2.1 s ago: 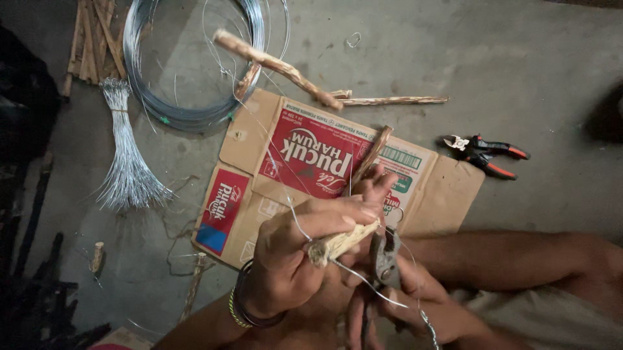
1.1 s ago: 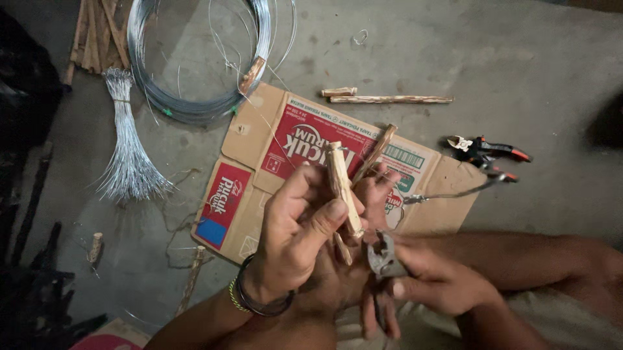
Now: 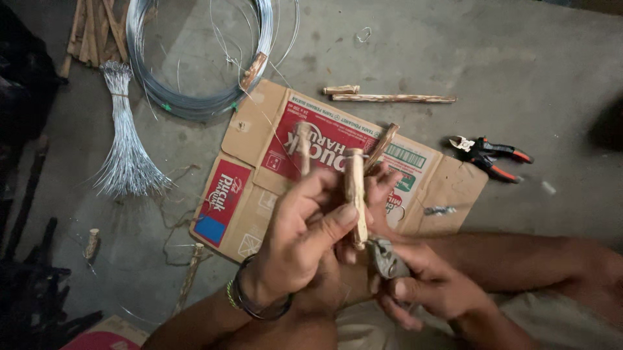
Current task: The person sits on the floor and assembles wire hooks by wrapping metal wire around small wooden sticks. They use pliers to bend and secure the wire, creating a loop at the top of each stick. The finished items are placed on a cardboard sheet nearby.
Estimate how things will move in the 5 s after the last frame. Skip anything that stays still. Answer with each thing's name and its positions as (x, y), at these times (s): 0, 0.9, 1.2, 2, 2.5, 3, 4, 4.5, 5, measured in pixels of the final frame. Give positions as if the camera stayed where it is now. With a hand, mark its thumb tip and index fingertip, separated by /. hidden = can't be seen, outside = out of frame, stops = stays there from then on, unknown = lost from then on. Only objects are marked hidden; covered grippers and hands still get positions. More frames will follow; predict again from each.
grey metal pliers: (388, 266) (388, 273) (388, 278) (447, 163) (449, 170) stops
wire hanger with pale wooden sticks: (356, 197) (375, 208) (387, 240) (304, 130) (356, 148) (386, 189) (247, 37) (178, 112) (162, 111)
left hand: (350, 208)/(360, 194) (362, 212)/(376, 207) (371, 239)/(385, 236) (258, 129)/(290, 117) (323, 196)/(347, 150) (354, 211)/(366, 189) (136, 90)/(175, 66) (139, 126)/(151, 122) (150, 124)/(153, 126)
right hand: (401, 290)/(378, 292) (398, 298)/(369, 290) (397, 301)/(374, 277) (449, 177)/(456, 170) (453, 165)/(449, 139) (355, 134)/(371, 145) (424, 155)/(389, 125) (352, 175)/(350, 177) (335, 187)/(332, 181)

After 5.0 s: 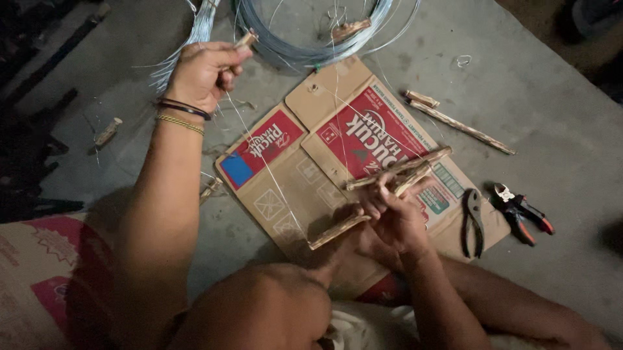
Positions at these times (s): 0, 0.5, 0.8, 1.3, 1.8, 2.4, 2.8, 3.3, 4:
wire hanger with pale wooden sticks: (241, 44) outside (178, 56) (150, 147) (147, 156) (148, 159) (122, 151) (107, 151) (107, 151)
left hand: (244, 50)/(244, 53) outside (162, 55)/(163, 52) (132, 144)/(133, 142) (100, 171)/(95, 187) (136, 181)/(135, 178) (92, 176)/(93, 170) outside (198, 140)/(199, 136)
right hand: (387, 190)/(382, 184) (340, 177)/(342, 173) (305, 200)/(309, 191) (280, 221)/(280, 218) (272, 245)/(272, 230) (275, 244)/(267, 224) (255, 249)/(243, 218) (218, 274)/(196, 249) (411, 197)/(411, 179)

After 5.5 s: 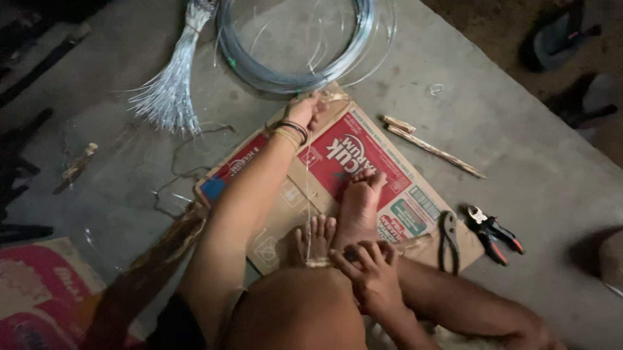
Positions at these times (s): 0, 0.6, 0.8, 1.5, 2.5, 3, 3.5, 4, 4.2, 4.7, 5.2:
wire hanger with brown mottled sticks: (329, 98) (333, 83) (334, 93) (324, 86) outside outside (283, 40) (287, 53) (298, 71) (269, 72) (254, 71)
left hand: (318, 92)/(323, 97) (325, 79)/(327, 81) (327, 86)/(323, 97) (329, 63)/(327, 64) outside (269, 13)/outside (294, 43)/(290, 42) (310, 47)/(305, 53) (335, 68)/(336, 71) (308, 51)/(301, 66) (291, 46)/(278, 57)
right hand: (349, 291)/(332, 251) (356, 256)/(343, 233) (340, 261)/(333, 237) (339, 246)/(336, 220) (333, 240)/(318, 215) (349, 286)/(343, 257) (344, 287)/(342, 264) (343, 286)/(339, 261) (342, 288)/(336, 260) (341, 287)/(334, 260) (341, 289)/(329, 263)

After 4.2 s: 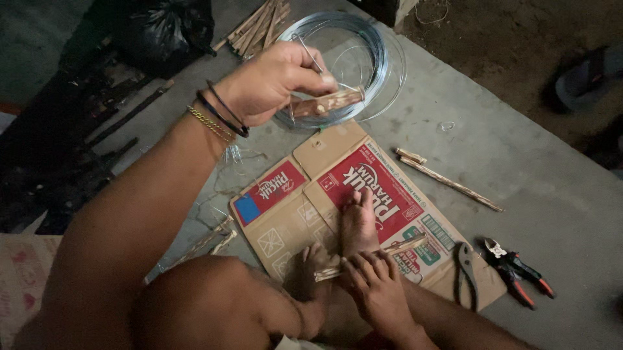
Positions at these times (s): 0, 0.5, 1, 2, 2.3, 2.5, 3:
wire hanger with brown mottled sticks: (326, 103) (305, 102) (295, 101) (243, 108) (120, 150) (32, 189) (127, 185)
left hand: (328, 81)/(330, 84) (309, 70)/(307, 81) (299, 67)/(292, 75) (222, 99)/(223, 86) (324, 255)/(328, 241) (334, 272)/(339, 257) (338, 270)/(343, 260)
right hand: (351, 289)/(346, 259) (350, 287)/(344, 257) (350, 289)/(338, 260) (368, 279)/(358, 259) (366, 274)/(359, 258) (365, 269)/(360, 258) (369, 276)/(361, 259)

